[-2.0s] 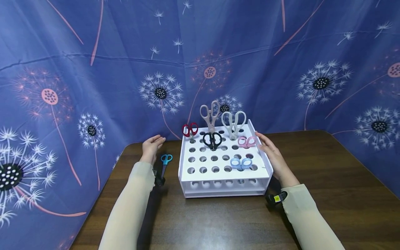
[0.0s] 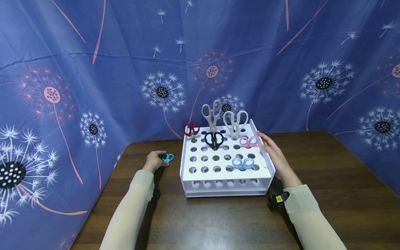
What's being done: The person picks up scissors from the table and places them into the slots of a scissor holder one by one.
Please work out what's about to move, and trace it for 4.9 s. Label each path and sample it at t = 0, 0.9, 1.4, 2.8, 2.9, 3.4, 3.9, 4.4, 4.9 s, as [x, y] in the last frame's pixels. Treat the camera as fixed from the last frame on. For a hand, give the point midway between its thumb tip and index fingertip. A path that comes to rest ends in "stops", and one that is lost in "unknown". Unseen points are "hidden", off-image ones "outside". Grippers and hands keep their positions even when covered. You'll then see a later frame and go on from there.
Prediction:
small teal-handled scissors: [167, 162] [165, 163] [162, 163] [165, 151] [164, 149] [161, 146] [162, 144] [162, 140] [162, 136]
left hand: [170, 160] [169, 160] [164, 157] [162, 143] [161, 142] [156, 138] [157, 136] [157, 133] [156, 130]

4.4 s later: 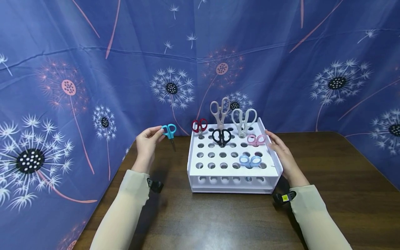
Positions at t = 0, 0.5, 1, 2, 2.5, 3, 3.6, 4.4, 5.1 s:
small teal-handled scissors: [171, 135] [171, 132] [174, 128] [187, 132] [192, 137] [194, 141] [195, 144] [196, 149] [196, 153]
left hand: [165, 128] [166, 125] [167, 121] [180, 124] [185, 129] [188, 132] [189, 135] [191, 140] [192, 145]

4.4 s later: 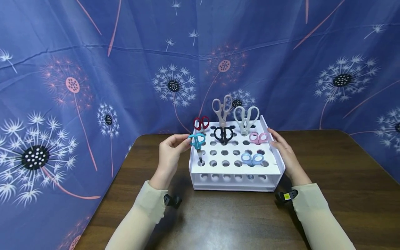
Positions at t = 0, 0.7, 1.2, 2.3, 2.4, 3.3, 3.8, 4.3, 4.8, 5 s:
small teal-handled scissors: [198, 147] [198, 151] [198, 154] [199, 159] stops
left hand: [193, 138] [194, 143] [194, 147] [196, 152] [196, 153] [199, 155] stops

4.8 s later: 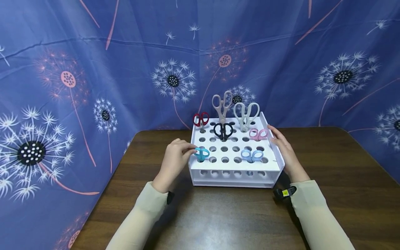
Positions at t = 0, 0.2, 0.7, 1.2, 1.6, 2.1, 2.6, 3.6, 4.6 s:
left hand: [200, 150] [200, 150] [200, 153] [201, 153] [200, 155] [200, 155] [200, 154] [193, 136] [194, 134]

